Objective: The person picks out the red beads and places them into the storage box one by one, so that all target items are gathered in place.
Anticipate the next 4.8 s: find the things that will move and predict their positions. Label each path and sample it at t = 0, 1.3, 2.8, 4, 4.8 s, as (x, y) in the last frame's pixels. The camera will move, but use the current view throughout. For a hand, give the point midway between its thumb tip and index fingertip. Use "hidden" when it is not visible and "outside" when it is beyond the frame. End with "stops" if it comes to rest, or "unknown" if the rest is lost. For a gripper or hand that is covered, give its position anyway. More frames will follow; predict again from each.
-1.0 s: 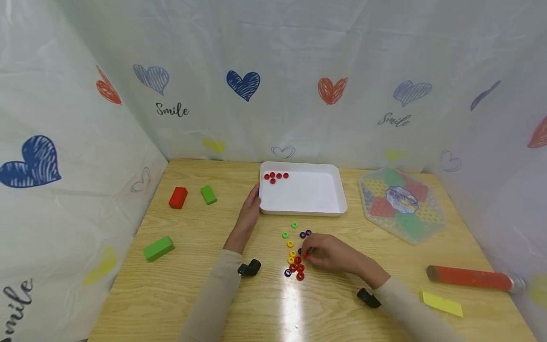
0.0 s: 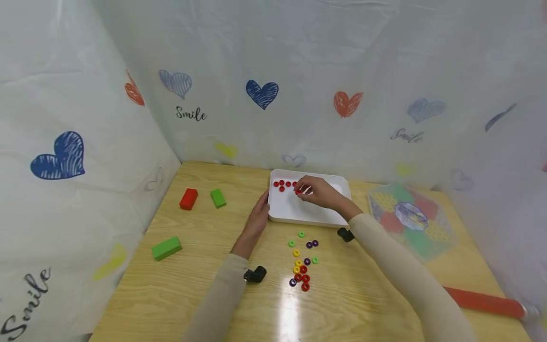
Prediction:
right hand: (295, 195) (287, 191) (300, 230) (303, 273) (302, 270)

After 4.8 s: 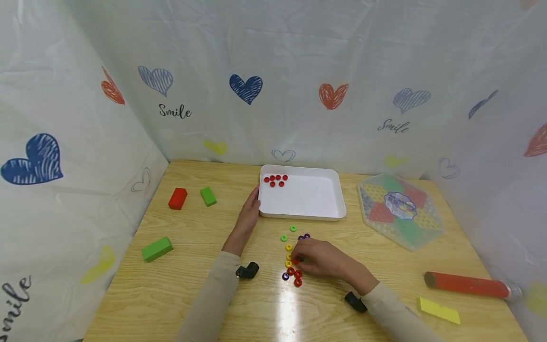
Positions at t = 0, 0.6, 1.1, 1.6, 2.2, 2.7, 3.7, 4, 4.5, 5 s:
red bead: (297, 261) (305, 218) (301, 186) (295, 177) (290, 180) stops
right hand: (293, 265) (303, 221) (299, 190) (292, 180) (287, 183) (286, 185) (286, 208) (289, 226) (287, 260) (287, 271)

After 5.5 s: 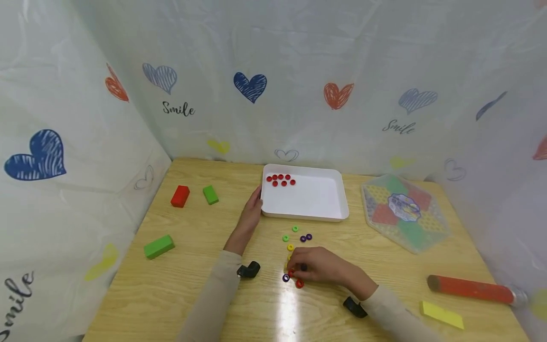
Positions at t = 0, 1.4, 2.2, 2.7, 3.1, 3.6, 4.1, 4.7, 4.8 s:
red bead: (291, 272) (303, 229) (309, 184) (303, 174) (300, 175) (297, 180) stops
right hand: (288, 277) (299, 234) (305, 188) (300, 178) (296, 178) (295, 182) (295, 180) (292, 202) (292, 211)

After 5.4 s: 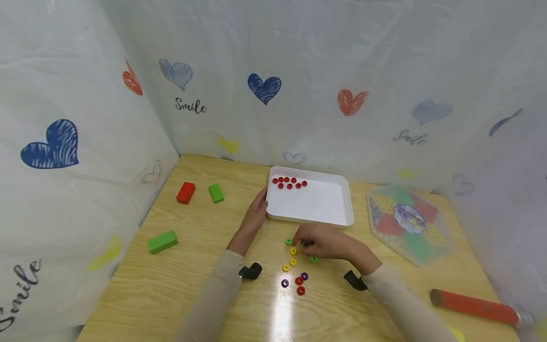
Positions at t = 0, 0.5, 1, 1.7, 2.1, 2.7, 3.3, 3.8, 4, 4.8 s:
red bead: (299, 280) (299, 280) (299, 280) (298, 283) (302, 267) (318, 217) (320, 188) (316, 181) (314, 182) (312, 183)
right hand: (295, 251) (294, 278) (294, 288) (292, 291) (297, 274) (315, 221) (317, 191) (313, 185) stops

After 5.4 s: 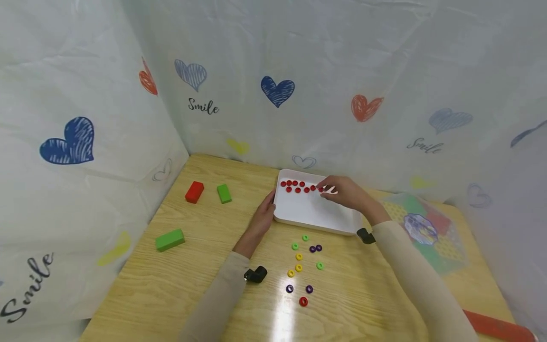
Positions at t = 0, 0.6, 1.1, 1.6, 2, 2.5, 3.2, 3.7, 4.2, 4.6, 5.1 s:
red bead: (303, 301) (303, 301) (303, 301) (303, 301) (303, 301) (305, 306) (321, 260) (333, 212) (331, 187) stops
right hand: (318, 194) (306, 242) (303, 285) (298, 302) (297, 310) (298, 314) (318, 265) (329, 216) (327, 192) stops

